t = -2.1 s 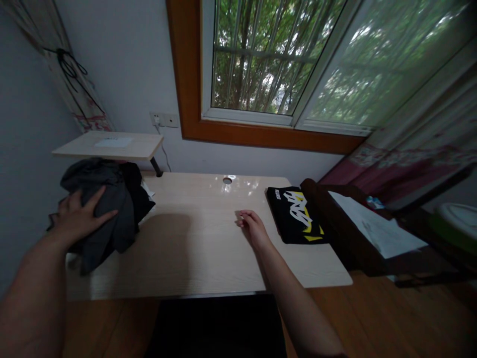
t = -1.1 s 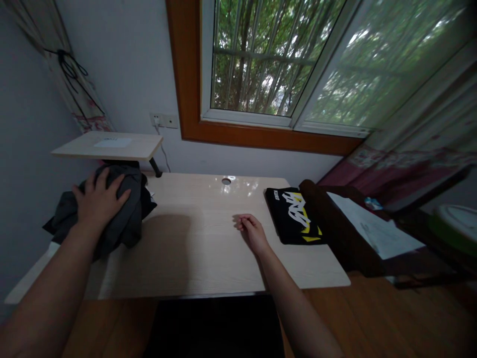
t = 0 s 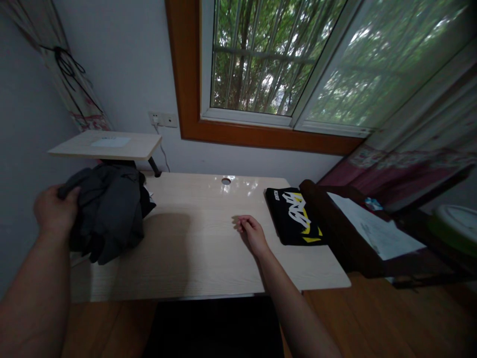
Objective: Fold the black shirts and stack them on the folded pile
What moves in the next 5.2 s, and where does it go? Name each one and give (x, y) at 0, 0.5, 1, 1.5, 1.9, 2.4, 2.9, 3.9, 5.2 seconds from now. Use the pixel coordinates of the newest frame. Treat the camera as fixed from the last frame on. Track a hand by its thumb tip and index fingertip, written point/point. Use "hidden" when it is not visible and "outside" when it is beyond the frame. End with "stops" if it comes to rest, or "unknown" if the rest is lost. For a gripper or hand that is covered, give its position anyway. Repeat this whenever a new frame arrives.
right hand: (242, 220)/(239, 219) (241, 221)/(239, 220) (241, 221)/(237, 220) (236, 226)/(230, 226) (236, 228)/(229, 226) (235, 228)/(228, 227) (234, 229)/(227, 227) (248, 227)/(241, 220) (288, 229)/(290, 219)

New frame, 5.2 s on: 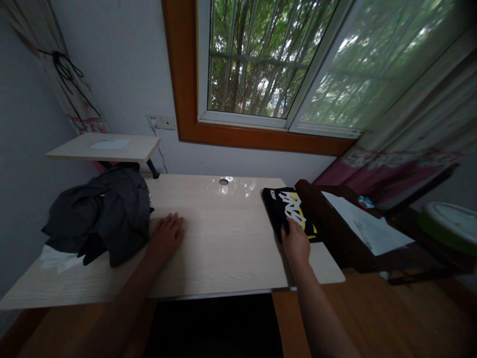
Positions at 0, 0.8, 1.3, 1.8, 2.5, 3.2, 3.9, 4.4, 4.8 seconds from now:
black shirt with white and yellow print: (290, 212) (233, 207) (227, 217) (205, 223) (206, 223) (206, 219) (220, 226) (227, 226) (222, 224)
left hand: (182, 230)/(183, 219) (181, 230)/(183, 220) (181, 230)/(183, 220) (180, 229)/(183, 221) (186, 233)/(186, 227) (218, 231)/(222, 226) (207, 235)/(215, 226) (199, 236)/(204, 229) (164, 218)/(170, 213)
right hand: (285, 227)/(286, 218) (258, 208)/(255, 207) (249, 223)/(248, 216) (220, 245)/(217, 240) (228, 241)/(221, 240) (236, 231)/(230, 227) (246, 226)/(250, 215) (261, 228)/(261, 216) (268, 223)/(266, 212)

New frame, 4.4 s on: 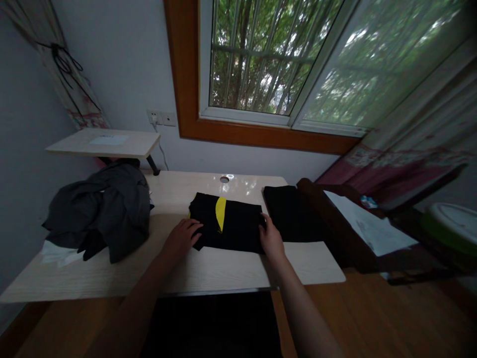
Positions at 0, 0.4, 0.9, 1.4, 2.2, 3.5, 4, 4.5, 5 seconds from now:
black shirt with white and yellow print: (227, 224) (222, 222) (214, 221) (213, 222) (211, 235) (211, 223) (211, 224) (210, 227) (211, 228)
left hand: (199, 234)/(203, 226) (164, 215)/(169, 210) (144, 214)/(148, 213) (188, 244)/(194, 233) (172, 237)/(176, 235) (193, 227)/(194, 216) (181, 221)/(182, 213) (180, 222)/(177, 214) (195, 221)/(194, 219)
right hand: (261, 226)/(262, 214) (269, 221)/(267, 210) (273, 218)/(271, 209) (232, 246)/(230, 237) (252, 232)/(249, 234) (238, 222)/(241, 212) (247, 220)/(254, 211) (262, 216)/(272, 205) (262, 218)/(275, 204)

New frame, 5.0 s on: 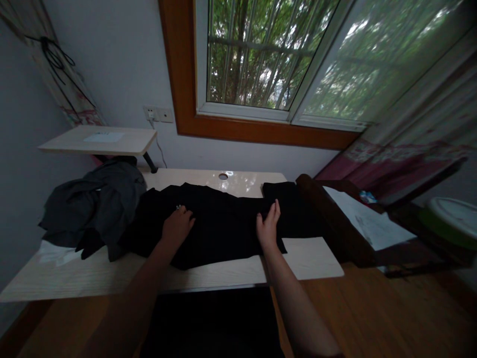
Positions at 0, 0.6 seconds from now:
left hand: (194, 219)/(192, 216) (201, 210)/(204, 209)

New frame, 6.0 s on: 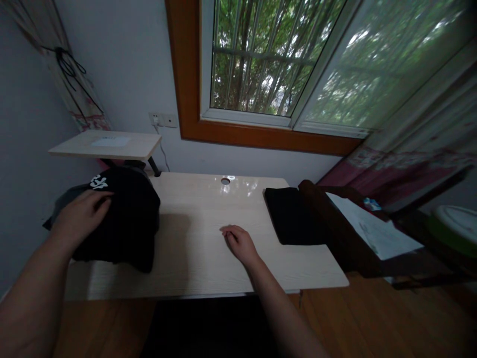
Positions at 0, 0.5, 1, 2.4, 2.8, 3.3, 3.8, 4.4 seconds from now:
black shirt with white and yellow print: (118, 215) (119, 220) hidden (94, 193) (94, 194) (95, 195) (94, 200) (94, 200)
left hand: (112, 201)/(111, 194) (102, 196)/(92, 195) unknown
right hand: (229, 234)/(221, 232) (229, 234)/(221, 232) (229, 234)/(221, 232) (229, 234)/(221, 232) (228, 234)/(220, 232) (228, 234)/(220, 233) (229, 235)/(220, 231) (264, 222)/(265, 211)

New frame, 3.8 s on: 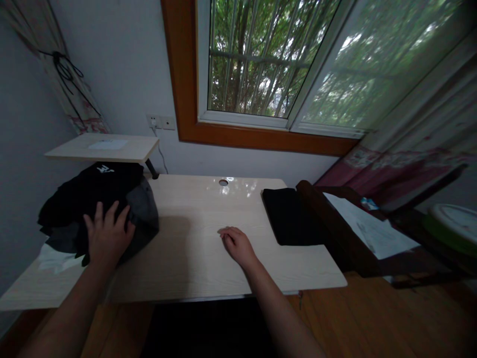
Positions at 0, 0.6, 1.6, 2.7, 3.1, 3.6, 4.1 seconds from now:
plain black folded garment: (292, 217) (292, 217) (291, 214) (244, 220) (246, 221) (242, 220) (220, 224)
left hand: (133, 225)/(132, 204) (182, 237)/(186, 223) (180, 236)/(184, 226) (174, 233)/(175, 223) (174, 234)/(177, 224) (175, 234)/(178, 225) (167, 230)/(170, 220)
right hand: (227, 236)/(218, 233) (262, 223)/(263, 212) (277, 226)/(279, 224) (259, 224)/(259, 216) (265, 227)/(268, 216) (258, 216)/(254, 205) (196, 247)/(187, 232)

